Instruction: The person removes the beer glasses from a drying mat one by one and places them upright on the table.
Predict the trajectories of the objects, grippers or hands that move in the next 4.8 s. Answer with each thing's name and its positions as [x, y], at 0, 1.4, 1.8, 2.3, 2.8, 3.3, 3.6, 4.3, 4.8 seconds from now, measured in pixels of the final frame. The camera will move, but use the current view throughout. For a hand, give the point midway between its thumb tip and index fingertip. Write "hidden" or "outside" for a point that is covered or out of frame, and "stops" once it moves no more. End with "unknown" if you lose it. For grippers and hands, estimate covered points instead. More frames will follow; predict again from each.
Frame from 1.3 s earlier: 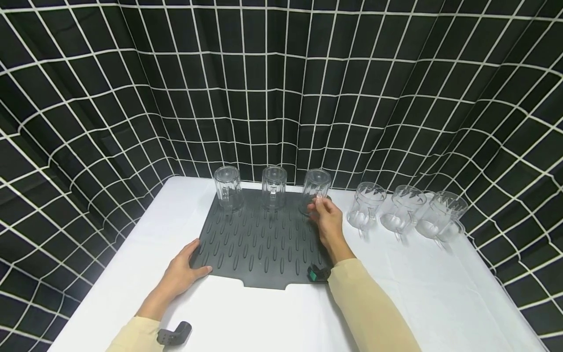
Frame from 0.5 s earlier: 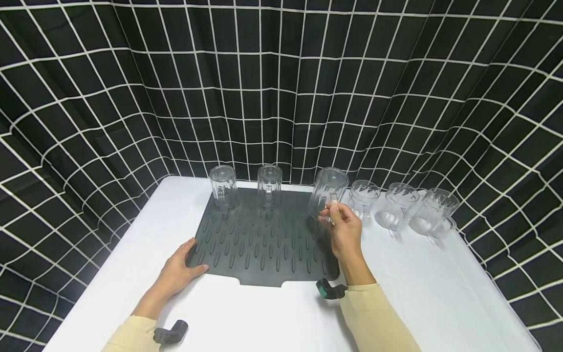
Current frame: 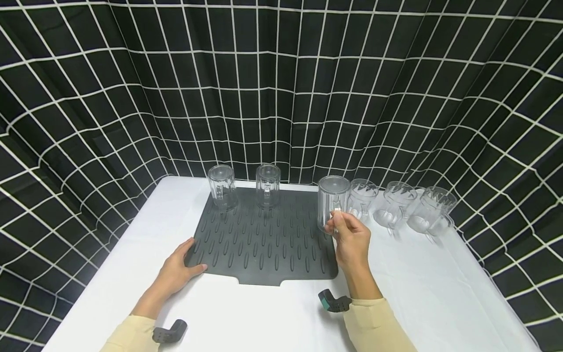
clear glass beer mug: [333, 203] [339, 207] [335, 210] [326, 217] [319, 224] [311, 227] [306, 231] [302, 218] [303, 218]
left hand: [203, 251] [204, 250] [212, 229] [260, 216] [287, 210] [293, 214] [292, 221] [285, 216] [285, 219]
right hand: [338, 214] [331, 232] [329, 235] [319, 247] [314, 257] [307, 262] [304, 263] [327, 240] [319, 244]

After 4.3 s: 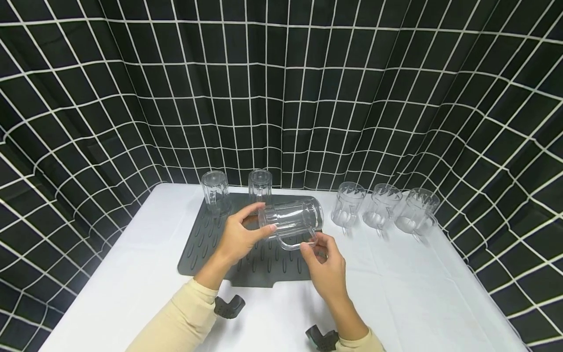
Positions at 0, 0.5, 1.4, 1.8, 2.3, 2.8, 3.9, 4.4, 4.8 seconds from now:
clear glass beer mug: [291, 218] [293, 218] [288, 216] [286, 217] [286, 218] [290, 217] [329, 216] [346, 218] [356, 221]
left hand: [275, 216] [275, 219] [279, 229] [280, 231] [283, 233] [281, 230] [215, 225] [198, 233] [194, 239]
right hand: [315, 239] [309, 242] [309, 235] [302, 238] [298, 245] [296, 244] [335, 246] [353, 249] [363, 251]

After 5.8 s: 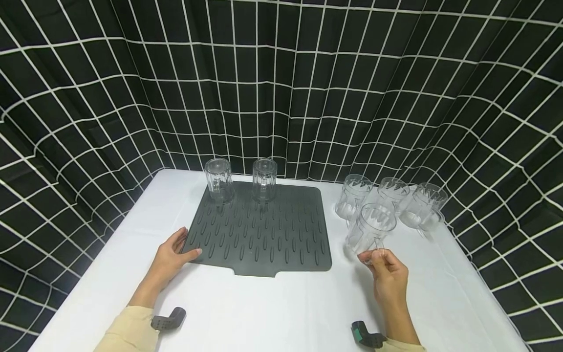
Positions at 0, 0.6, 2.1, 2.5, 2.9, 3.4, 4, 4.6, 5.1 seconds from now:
right hand: [377, 255] [375, 258] [402, 251] [418, 242] [403, 229] [340, 192] [305, 179] [279, 185] [272, 186]

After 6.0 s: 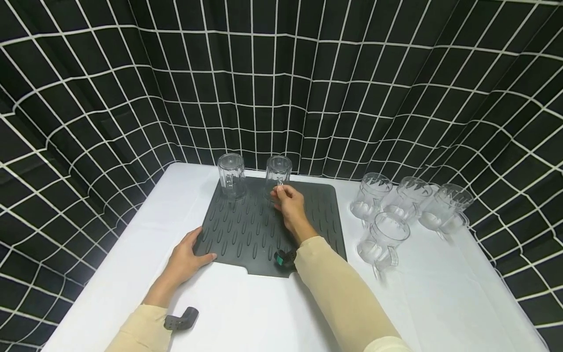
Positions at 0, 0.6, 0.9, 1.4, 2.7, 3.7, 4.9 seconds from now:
clear glass beer mug: [278, 177] [286, 178] [292, 180] [303, 186] [332, 214] [341, 216] [329, 226]
right hand: [281, 188] [289, 192] [295, 195] [306, 203] [336, 237] [331, 250] [319, 263]

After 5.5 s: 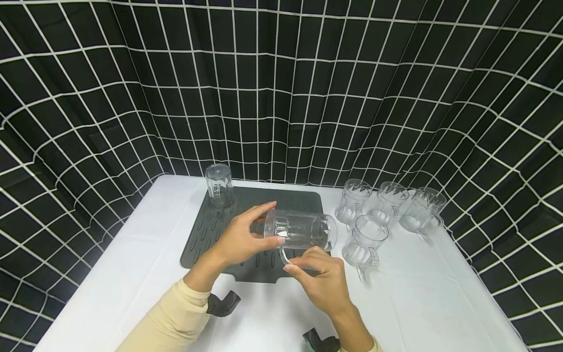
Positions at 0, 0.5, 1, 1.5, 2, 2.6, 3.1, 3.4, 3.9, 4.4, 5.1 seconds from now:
clear glass beer mug: [300, 230] [295, 229] [294, 220] [294, 218] [290, 218] [289, 219] [288, 220] [289, 220] [296, 220] [305, 220] [325, 222]
left hand: [285, 221] [281, 225] [277, 220] [277, 224] [277, 231] [281, 235] [281, 236] [281, 236] [272, 233] [252, 231] [217, 234]
right hand: [293, 268] [308, 258] [319, 249] [317, 247] [315, 241] [309, 244] [302, 246] [300, 251] [302, 251] [311, 253] [333, 258]

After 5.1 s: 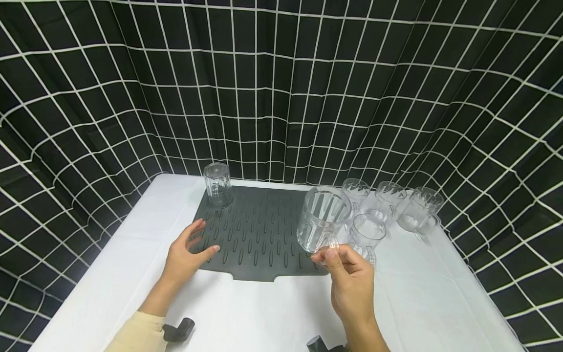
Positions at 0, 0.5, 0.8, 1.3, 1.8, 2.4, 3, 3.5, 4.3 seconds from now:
clear glass beer mug: [322, 220] [345, 218] [358, 219] [376, 221] [401, 226] [419, 229] [415, 234] [406, 243] [402, 245]
left hand: [215, 233] [204, 238] [200, 241] [199, 243] [200, 249] stops
right hand: [330, 256] [354, 256] [367, 256] [388, 256] [411, 258] [432, 257] [432, 259] [423, 263] [418, 265]

